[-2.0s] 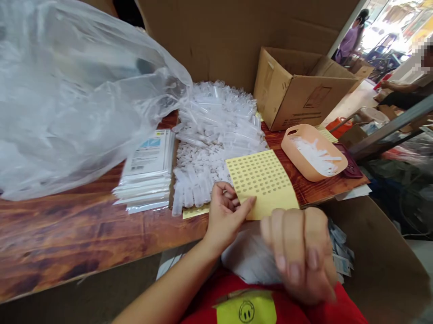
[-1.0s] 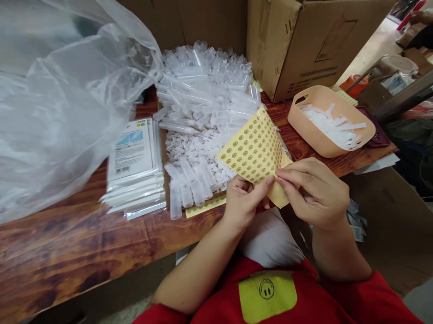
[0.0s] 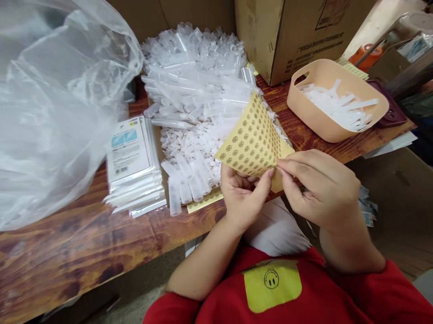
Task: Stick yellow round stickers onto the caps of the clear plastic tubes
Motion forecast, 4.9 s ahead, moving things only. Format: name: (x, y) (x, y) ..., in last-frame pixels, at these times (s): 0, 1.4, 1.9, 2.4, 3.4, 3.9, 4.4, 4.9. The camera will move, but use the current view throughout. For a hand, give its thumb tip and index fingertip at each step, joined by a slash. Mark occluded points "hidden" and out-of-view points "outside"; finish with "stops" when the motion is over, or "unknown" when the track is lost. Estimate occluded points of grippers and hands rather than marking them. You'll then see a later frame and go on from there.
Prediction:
yellow sticker sheet: (257, 144) (287, 150) (296, 153) (298, 153) (301, 152) stops
bunch of clear plastic tubes: hidden hidden hidden hidden hidden hidden (191, 178) (201, 234)
left hand: (281, 172)/(252, 154) (285, 167)/(258, 160) (223, 139)/(232, 121) (230, 133)/(239, 115) (217, 128)/(230, 126) (210, 155)/(222, 135) (167, 135)/(190, 135) (232, 209)/(245, 188)
right hand: (286, 171)/(273, 171) (315, 149)/(316, 151) (322, 149)/(320, 148) (319, 154)/(318, 155) (246, 178)/(238, 185) (214, 194)/(211, 189) (205, 213)/(215, 202) (217, 320)/(228, 285)

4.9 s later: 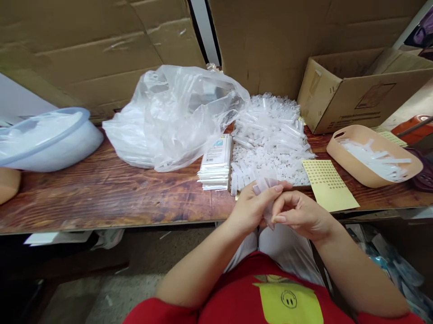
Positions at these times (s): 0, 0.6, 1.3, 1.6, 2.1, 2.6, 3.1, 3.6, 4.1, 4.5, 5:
bunch of clear plastic tubes: (266, 193) (253, 214) (256, 234) (254, 234) (253, 236) (251, 234) (249, 230) (237, 220) (239, 220) (239, 222) (283, 200)
single clear plastic tube: hidden hidden (273, 239) (270, 239) (269, 243) (265, 242) (267, 234) (248, 178) (238, 186) hidden hidden
left hand: (284, 185)/(287, 185) (273, 224)/(272, 219) (273, 249)/(273, 243) (271, 248)/(270, 243) (268, 256)/(269, 247) (266, 260)/(267, 253) (262, 252)/(264, 247) (251, 236)/(255, 230) (255, 245)/(242, 234) (261, 241)/(243, 236) (307, 204)/(291, 212)
right hand: (275, 218)/(274, 219) (309, 224)/(306, 223) (284, 251)/(269, 230) (282, 252)/(260, 233) (283, 256)/(256, 240) (273, 252)/(258, 244) (264, 240)/(263, 245) (250, 177)/(244, 175) (239, 184)/(238, 187) (242, 191)/(246, 187) (316, 198)/(320, 194)

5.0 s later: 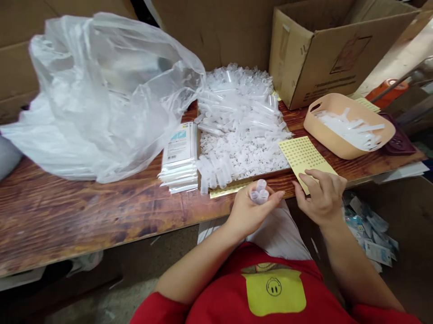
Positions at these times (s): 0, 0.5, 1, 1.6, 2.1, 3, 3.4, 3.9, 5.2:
yellow sticker sheet: (308, 162) (313, 159) (300, 159) (293, 161) (284, 163) (281, 160) (276, 167) (277, 163) (288, 162)
bunch of clear plastic tubes: (259, 192) (281, 180) (282, 176) (264, 178) (263, 179) (260, 181) (261, 184) (262, 185) (271, 187)
left hand: (285, 193)/(270, 203) (312, 182)/(296, 187) (312, 176)/(295, 184) (291, 173)/(280, 183) (288, 174)/(280, 183) (288, 179)/(279, 182) (292, 179)/(280, 185) (291, 179)/(281, 185) (286, 195)/(279, 190)
right hand: (297, 182)/(300, 178) (306, 182)/(325, 169) (304, 188)/(304, 187) (305, 183)/(304, 179) (295, 183)/(291, 178) (294, 181)/(291, 176) (294, 180)/(288, 180) (294, 180)/(288, 182) (281, 196)/(269, 194)

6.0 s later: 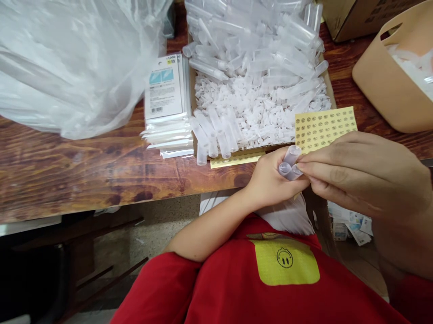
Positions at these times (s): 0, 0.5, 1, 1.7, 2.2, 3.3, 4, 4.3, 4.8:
yellow sticker sheet: (326, 131) (323, 134) (326, 126) (298, 126) (296, 134) (337, 118) (345, 119) (345, 118) (351, 124)
bunch of clear plastic tubes: (290, 164) (286, 162) (266, 154) (258, 152) (259, 151) (284, 162) (289, 161) (289, 160) (288, 166)
left hand: (313, 179)/(300, 171) (308, 176)/(294, 173) (307, 155)/(292, 152) (299, 151)/(288, 151) (300, 151)/(286, 155) (302, 161)/(299, 161) (298, 162)/(298, 160) (296, 164)/(297, 159) (299, 165)/(299, 161)
right hand: (313, 180)/(296, 179) (304, 177)/(292, 178) (320, 161)/(334, 155) (310, 153)/(300, 145) (309, 151)/(300, 149) (286, 184)/(275, 178) (288, 189)/(273, 181) (287, 185)/(274, 181) (285, 193)/(277, 196)

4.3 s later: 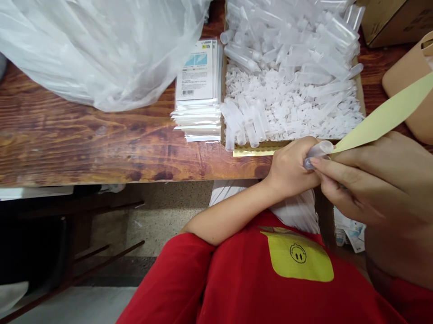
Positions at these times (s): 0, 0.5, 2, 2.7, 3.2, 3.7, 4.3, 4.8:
yellow sticker sheet: (386, 117) (390, 124) (374, 114) (417, 93) (385, 99) (352, 121) (336, 117) (336, 125)
bunch of clear plastic tubes: (316, 155) (314, 160) (322, 136) (318, 137) (318, 136) (305, 144) (299, 148) (303, 152)
left hand: (324, 158)/(324, 154) (327, 160)/(326, 157) (392, 139)/(337, 141) (380, 139)/(324, 145) (376, 141)/(335, 145) (351, 150)/(322, 158) (342, 154)/(320, 159) (344, 158)/(324, 163)
right hand: (319, 176)/(309, 170) (317, 183)/(313, 182) outside/(425, 121) outside/(421, 119) outside/(403, 120) (400, 139)/outside (369, 146)/(369, 142) (374, 150)/(373, 150)

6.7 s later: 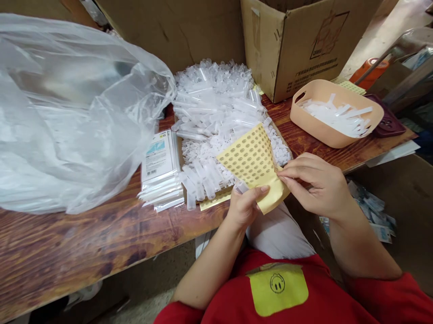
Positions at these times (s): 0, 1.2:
right hand: (285, 177)/(275, 181) (286, 170)/(282, 171)

